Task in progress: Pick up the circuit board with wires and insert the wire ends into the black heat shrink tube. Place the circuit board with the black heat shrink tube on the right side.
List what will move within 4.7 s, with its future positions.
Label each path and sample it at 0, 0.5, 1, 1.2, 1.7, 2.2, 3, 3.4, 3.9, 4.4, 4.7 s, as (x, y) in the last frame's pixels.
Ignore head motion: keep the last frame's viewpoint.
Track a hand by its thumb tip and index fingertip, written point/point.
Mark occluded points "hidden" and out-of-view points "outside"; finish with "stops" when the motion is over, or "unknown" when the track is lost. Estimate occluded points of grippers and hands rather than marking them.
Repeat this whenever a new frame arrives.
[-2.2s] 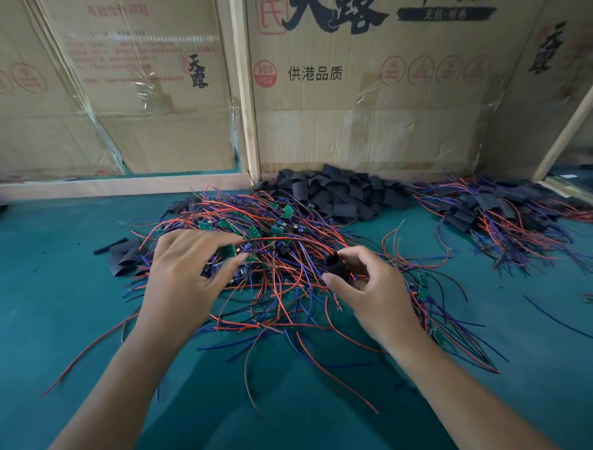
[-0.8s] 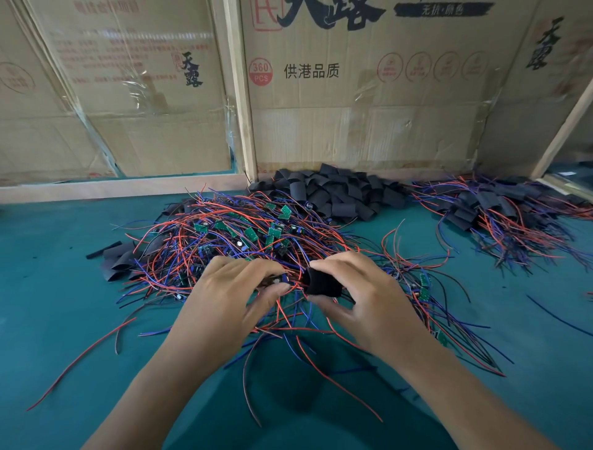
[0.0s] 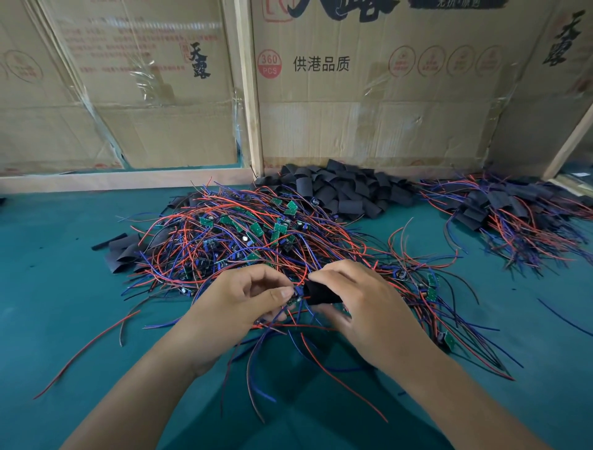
green circuit board with wires: (296, 293) (296, 293) (296, 297) (297, 300) (297, 303) (299, 299) (299, 306) (301, 304) (381, 197) hidden hidden
black heat shrink tube: (322, 292) (317, 293) (317, 297) (313, 299) (313, 302) (313, 298) (309, 306) (311, 304) (387, 199) (492, 169) (486, 190)
left hand: (288, 292)/(291, 293) (285, 301)/(286, 291) (290, 305)/(290, 295) (290, 306)/(289, 297) (293, 309)/(283, 311) (295, 300)/(289, 315) (289, 311)/(280, 322) (296, 301)/(281, 317) (245, 256)/(248, 271) (259, 266)/(257, 279) (261, 265)/(259, 280)
right hand: (317, 311)/(313, 281) (317, 309)/(309, 278) (312, 307)/(307, 280) (311, 311)/(305, 283) (310, 316)/(304, 287) (311, 312)/(304, 284) (307, 318)/(305, 295) (314, 316)/(307, 296) (387, 207)/(386, 188) (513, 169)/(502, 159) (493, 189)/(491, 192)

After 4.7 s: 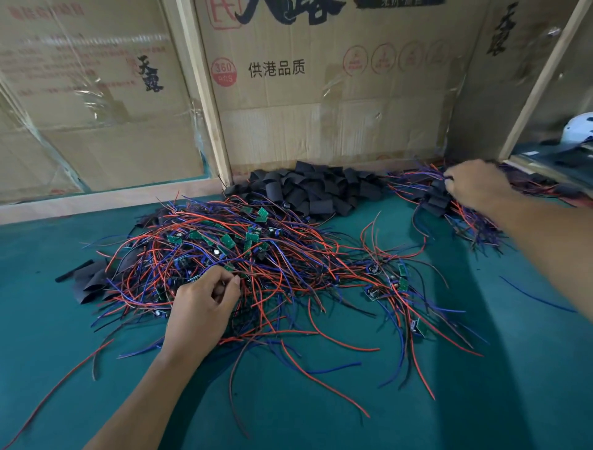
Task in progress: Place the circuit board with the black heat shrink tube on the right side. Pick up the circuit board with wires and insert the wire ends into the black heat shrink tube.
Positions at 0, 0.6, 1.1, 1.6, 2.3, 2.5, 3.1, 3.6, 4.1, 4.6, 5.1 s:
green circuit board with wires: hidden hidden hidden hidden hidden hidden hidden (257, 234) (225, 182) (191, 232) (164, 242)
black heat shrink tube: hidden hidden hidden (256, 268) (268, 291) (270, 287) (297, 274) (305, 268) (292, 265) (300, 273) (293, 282)
left hand: (236, 279)/(235, 294) (238, 280)/(237, 296) (238, 279)/(236, 296) (259, 291)/(237, 267) (273, 295)/(253, 316) (274, 295)/(260, 314) (225, 280)/(225, 265) (257, 234)/(264, 215) (227, 185)/(234, 169) (200, 241)/(191, 222) (186, 248)/(164, 230)
right hand: (454, 177)/(452, 180) (343, 205)/(354, 209) (360, 197)/(363, 198) (265, 271)/(270, 274) (265, 285)/(268, 288) (266, 287)/(264, 290) (298, 275)/(289, 267) (294, 273)/(291, 269) (286, 272)/(282, 254) (292, 285)/(291, 275) (294, 296)/(285, 279)

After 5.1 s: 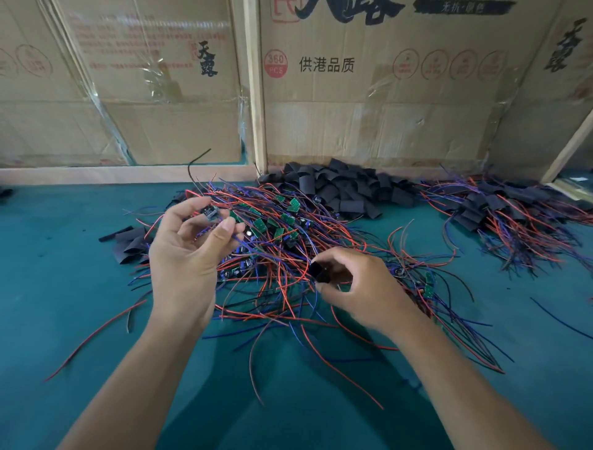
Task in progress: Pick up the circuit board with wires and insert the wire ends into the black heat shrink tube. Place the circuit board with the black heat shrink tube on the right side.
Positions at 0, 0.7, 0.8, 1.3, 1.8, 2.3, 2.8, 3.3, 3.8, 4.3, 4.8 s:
green circuit board with wires: (210, 213) (209, 216) (210, 217) (264, 236) (295, 247) (298, 254) (304, 257) (299, 266) (337, 230) (509, 147) hidden
black heat shrink tube: (320, 272) (302, 280) (299, 282) (304, 269) (313, 261) (311, 261) (309, 259) (304, 269) (340, 231) (515, 147) hidden
left hand: (229, 222)/(210, 203) (226, 224)/(207, 207) (228, 225)/(209, 206) (251, 234)/(258, 220) (287, 251)/(300, 240) (296, 257)/(296, 255) (281, 244)/(304, 249) (271, 242)/(302, 256) (283, 264)/(287, 262) (286, 269)/(287, 275) (288, 266)/(289, 276)
right hand: (319, 285)/(312, 267) (297, 290)/(297, 275) (295, 291)/(294, 273) (299, 278)/(298, 253) (307, 268)/(305, 242) (306, 271)/(307, 241) (308, 269)/(308, 246) (307, 279)/(305, 255) (333, 233)/(335, 223) (512, 152)/(523, 140) (467, 184)/(471, 184)

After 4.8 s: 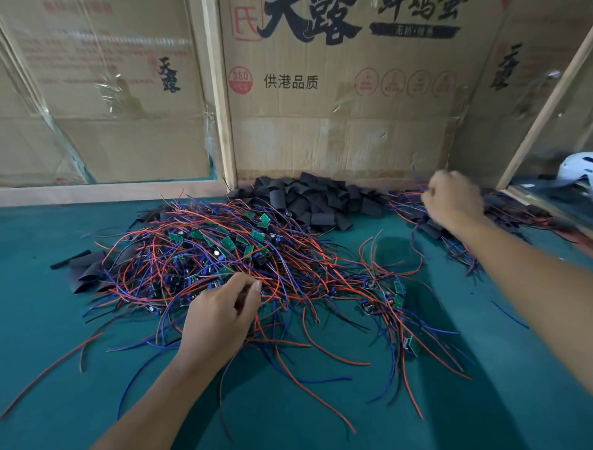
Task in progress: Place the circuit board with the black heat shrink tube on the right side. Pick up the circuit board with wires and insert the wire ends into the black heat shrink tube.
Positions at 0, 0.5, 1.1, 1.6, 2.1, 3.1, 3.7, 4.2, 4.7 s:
green circuit board with wires: hidden hidden hidden hidden hidden hidden (226, 272) (218, 275) (183, 257)
black heat shrink tube: (322, 219) (322, 219) (304, 214) (263, 244) (275, 285) (282, 284) (283, 285) (286, 284) (293, 282)
left hand: (256, 285)/(258, 295) (255, 284)/(255, 297) (254, 283)/(254, 297) (280, 297)/(256, 257) (282, 296)/(280, 279) (231, 278)/(218, 250) (229, 279)/(217, 263) (223, 277)/(210, 271) (192, 256)/(184, 257)
right hand: (429, 194)/(433, 193) (324, 225)/(324, 209) (298, 220)/(305, 203) (266, 243)/(275, 234) (274, 291)/(270, 287) (281, 281)/(281, 290) (280, 282)/(281, 290) (283, 281)/(284, 289) (286, 278)/(289, 288)

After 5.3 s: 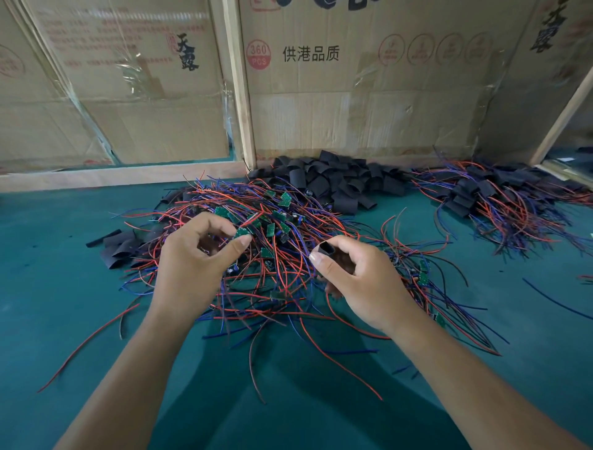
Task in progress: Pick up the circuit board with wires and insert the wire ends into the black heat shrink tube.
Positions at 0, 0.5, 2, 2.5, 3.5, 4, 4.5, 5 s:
green circuit board with wires: (241, 235) (224, 220) (286, 325) (268, 314) (269, 323) (265, 326) (277, 306) (291, 290)
black heat shrink tube: (326, 250) (323, 253) (316, 255) (375, 222) (324, 277) (317, 288) (315, 290) (311, 289)
left hand: (246, 236)/(231, 237) (216, 219)/(225, 220) (316, 278)/(318, 297) (292, 264)/(300, 283) (298, 278)/(307, 299) (283, 304)/(259, 304) (280, 312)/(273, 318) (283, 292)/(289, 292)
right hand: (315, 251)/(316, 263) (311, 256)/(316, 268) (312, 249)/(303, 260) (359, 231)/(364, 222) (313, 290)/(316, 269) (299, 301)/(303, 277) (304, 304)/(303, 281) (299, 305)/(301, 282)

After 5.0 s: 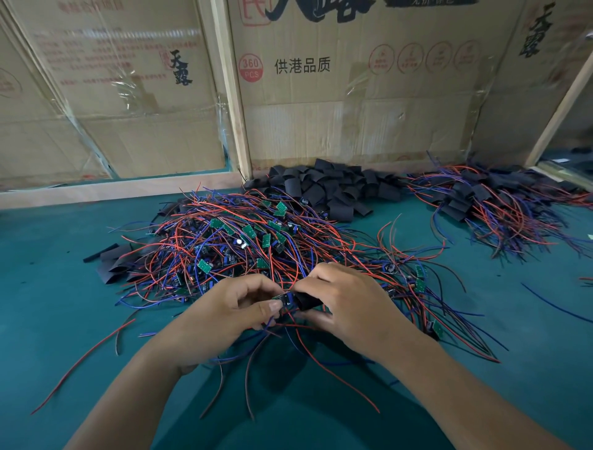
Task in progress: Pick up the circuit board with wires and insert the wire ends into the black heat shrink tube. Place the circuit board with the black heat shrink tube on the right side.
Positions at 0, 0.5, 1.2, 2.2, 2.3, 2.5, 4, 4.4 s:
green circuit board with wires: (286, 302) (292, 297) (291, 300) (295, 305) (294, 304) (299, 297) hidden hidden
left hand: (278, 304)/(284, 304) (286, 297)/(293, 307) (290, 300)/(290, 316) (291, 304)/(287, 324) (289, 303)/(286, 322) (285, 294)/(288, 315) (305, 308)/(305, 302) (301, 304)/(299, 309)
right hand: (295, 316)/(297, 293) (295, 311)/(296, 286) (290, 311)/(294, 290) (299, 317)/(299, 297) (306, 314)/(298, 298) (310, 299)/(303, 290) (438, 177)/(446, 174) (355, 213)/(376, 212)

